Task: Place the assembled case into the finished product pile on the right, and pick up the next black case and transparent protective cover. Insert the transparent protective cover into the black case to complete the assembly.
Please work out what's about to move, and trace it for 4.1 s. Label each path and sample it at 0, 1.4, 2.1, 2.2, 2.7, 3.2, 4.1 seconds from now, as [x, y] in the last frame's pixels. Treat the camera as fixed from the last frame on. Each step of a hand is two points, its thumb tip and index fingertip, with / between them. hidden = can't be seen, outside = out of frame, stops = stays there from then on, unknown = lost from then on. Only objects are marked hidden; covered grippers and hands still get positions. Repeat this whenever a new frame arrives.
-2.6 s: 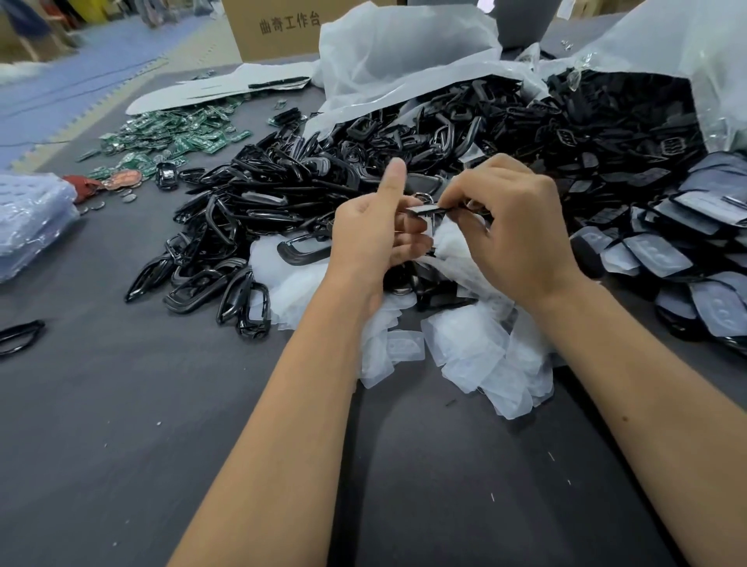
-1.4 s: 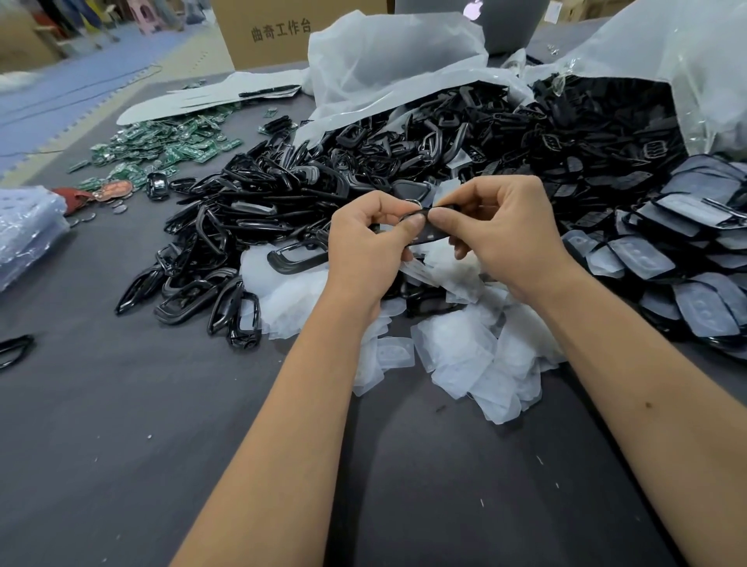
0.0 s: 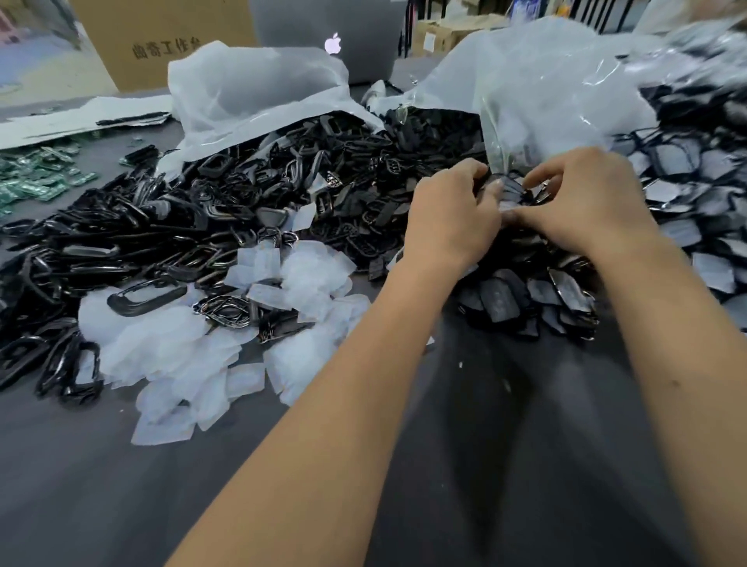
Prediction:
glossy black case frame: hidden hidden [246, 243] [246, 243] [233, 251] [240, 246] [262, 245]
left hand: [491, 180]/[481, 174] [231, 244]/[224, 222] [236, 242]/[218, 241] [239, 234]/[219, 243] [213, 244]/[217, 217] [229, 222]/[235, 221] [240, 229]/[248, 219]
right hand: [491, 212]/[520, 184] [305, 223]/[288, 219] [292, 239]/[293, 227] [292, 237]/[295, 227] [295, 232]/[300, 225] [291, 227]/[298, 224] [295, 225]/[281, 217]

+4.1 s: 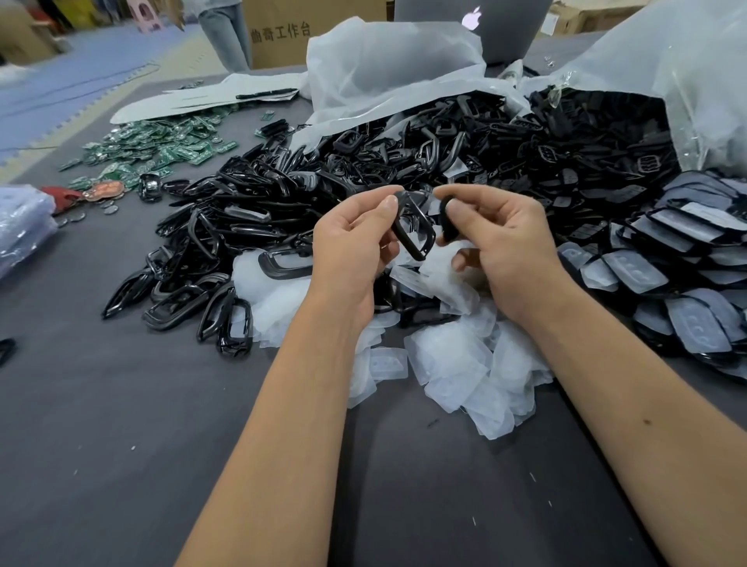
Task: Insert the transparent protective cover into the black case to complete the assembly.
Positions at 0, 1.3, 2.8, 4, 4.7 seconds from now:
glossy black case frame: [412, 226] [422, 226] [414, 226] [362, 209] [335, 159]
black plastic button insert: [448, 219] [430, 228] [428, 224] [365, 208] [337, 158]
clump of translucent covers: [444, 278] [444, 278] [444, 278] [449, 244] [414, 250]
left hand: [393, 207]/[405, 196] [401, 209]/[407, 211] [409, 230]/[401, 227] [360, 214]/[358, 196] [337, 182]/[327, 162]
right hand: [450, 208]/[438, 198] [432, 228]/[434, 209] [430, 217]/[440, 223] [451, 208]/[454, 213] [465, 226]/[459, 227]

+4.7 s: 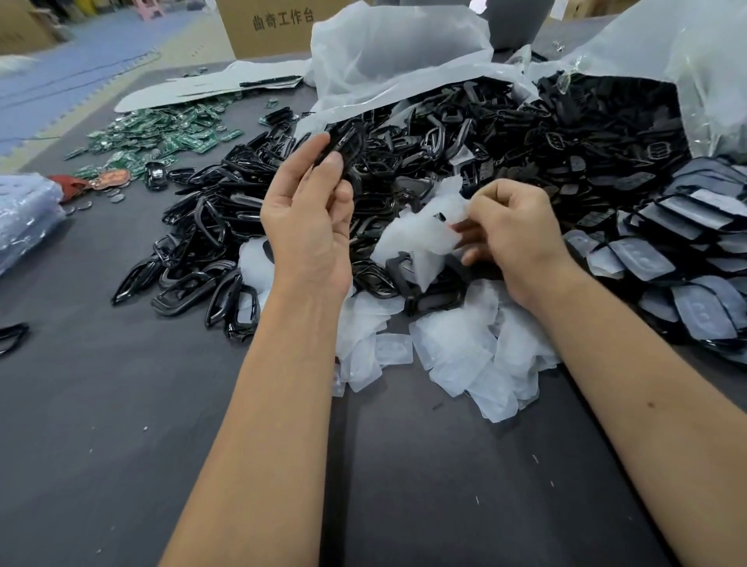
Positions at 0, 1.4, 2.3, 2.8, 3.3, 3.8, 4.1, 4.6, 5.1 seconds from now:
glossy black case frame: [341, 145] [384, 192] [399, 203] [411, 207] [416, 210] [417, 198] [434, 192] [436, 195] [444, 195]
translucent protective cover: hidden [443, 204] [434, 195] [438, 202] [438, 205] [459, 181] [441, 208] stops
clump of translucent covers: [420, 236] [440, 263] stops
left hand: [343, 167]/[333, 147] [378, 201]/[376, 181] [413, 211]/[420, 191] [427, 208]/[428, 192] [421, 211]/[439, 198] [416, 200]/[431, 189] [424, 203]/[443, 187] [418, 204]/[440, 187] [412, 182]/[447, 186]
right hand: [471, 213]/[465, 214] [443, 229]/[441, 175] [453, 190]/[447, 187] [443, 199]/[458, 202] [447, 200]/[462, 199] [468, 175]/[483, 183] [438, 203]/[457, 203] [451, 199]/[465, 202] [454, 198]/[468, 203]

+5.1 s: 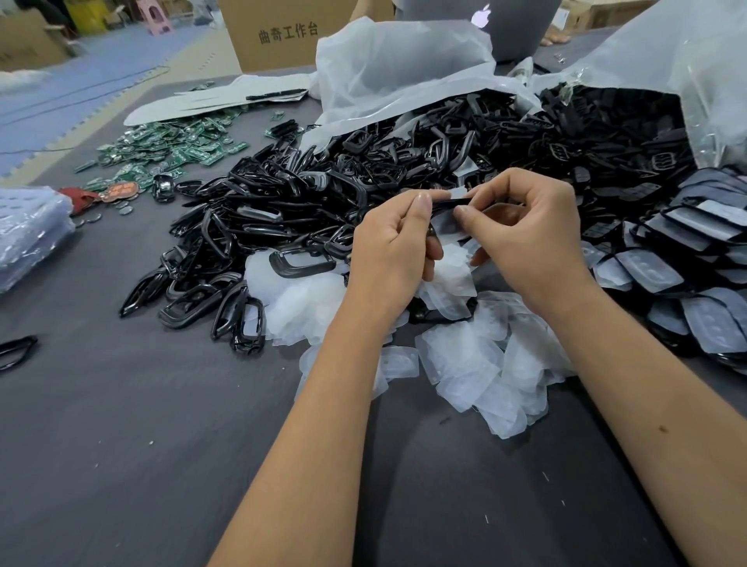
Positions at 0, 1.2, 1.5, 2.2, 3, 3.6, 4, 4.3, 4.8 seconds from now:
translucent protective cover: [448, 217] [450, 215] [449, 216] [449, 207] [449, 197] [454, 205] hidden hidden hidden
left hand: [417, 195]/[452, 199] [422, 205]/[454, 198] [423, 206]/[454, 203] [435, 216]/[456, 212] [438, 205]/[432, 208] [434, 220]/[433, 209] [438, 224]/[435, 215] [437, 226]/[435, 217] [435, 229]/[431, 221]
right hand: [458, 211]/[472, 215] [456, 204]/[477, 208] [456, 205]/[476, 212] [455, 209]/[473, 217] [462, 194]/[479, 205] [449, 201]/[480, 193] [449, 204]/[461, 204] [452, 210]/[457, 206] [457, 213]/[451, 207]

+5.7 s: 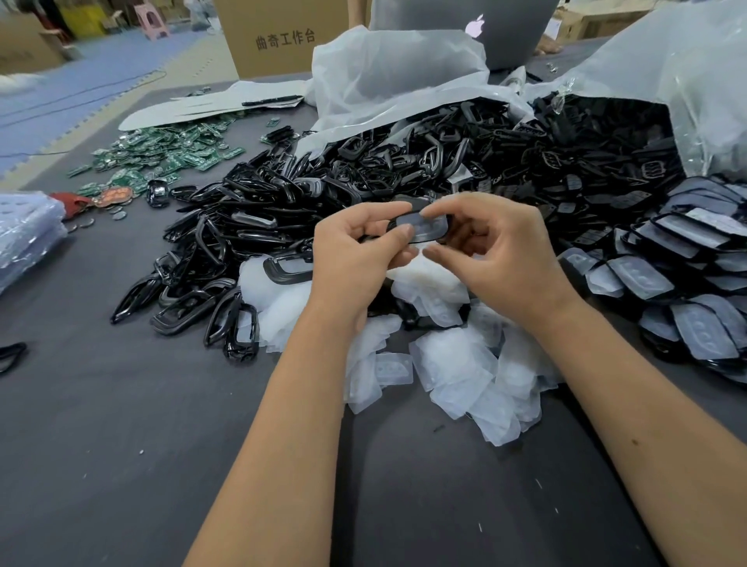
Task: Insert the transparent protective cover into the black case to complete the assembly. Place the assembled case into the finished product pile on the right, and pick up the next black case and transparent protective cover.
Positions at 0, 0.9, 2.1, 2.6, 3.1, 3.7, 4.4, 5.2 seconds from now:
glossy black case frame: [419, 226] [420, 206] [465, 212] [678, 238] hidden hidden [669, 266] [669, 266]
black plastic button insert: hidden hidden hidden hidden hidden hidden [481, 210] [463, 210]
left hand: [406, 235]/[408, 211] [404, 218]/[414, 209] [446, 224]/[453, 216] [656, 280]/[672, 285] [522, 234]/[534, 230] [478, 241]/[469, 233] [414, 214]/[400, 235] [325, 263]/[371, 226]
right hand: [427, 246]/[429, 217] [444, 220]/[439, 203] [491, 224]/[479, 192] [702, 258]/[652, 237] [636, 230]/[609, 226] [521, 280]/[520, 262] [457, 204]/[473, 214] [465, 216]/[467, 215]

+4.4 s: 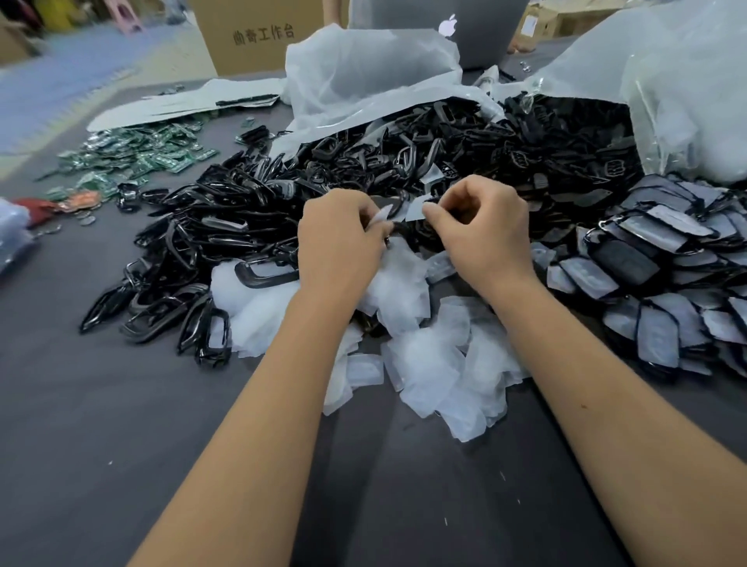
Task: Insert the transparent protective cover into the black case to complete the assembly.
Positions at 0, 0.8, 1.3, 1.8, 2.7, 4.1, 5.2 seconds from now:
glossy black case frame: hidden [341, 238] [357, 236] [370, 234] [384, 211] [407, 228] [376, 215]
black plastic button insert: [449, 210] [433, 210] [418, 219] [415, 220] [418, 201] [418, 225] [382, 211]
translucent protective cover: hidden hidden hidden hidden [446, 264] [446, 264] [409, 232]
left hand: [385, 215]/[371, 236] [297, 266]/[344, 227] [346, 252]/[354, 205] [370, 256]/[383, 201] [370, 215]/[371, 202] [405, 234]/[399, 225] [364, 229]/[369, 210]
right hand: [426, 204]/[441, 214] [435, 216]/[437, 215] [416, 228]/[418, 217] [410, 227]/[411, 221] [431, 201]/[434, 198] [421, 229]/[429, 226] [415, 228]/[429, 229]

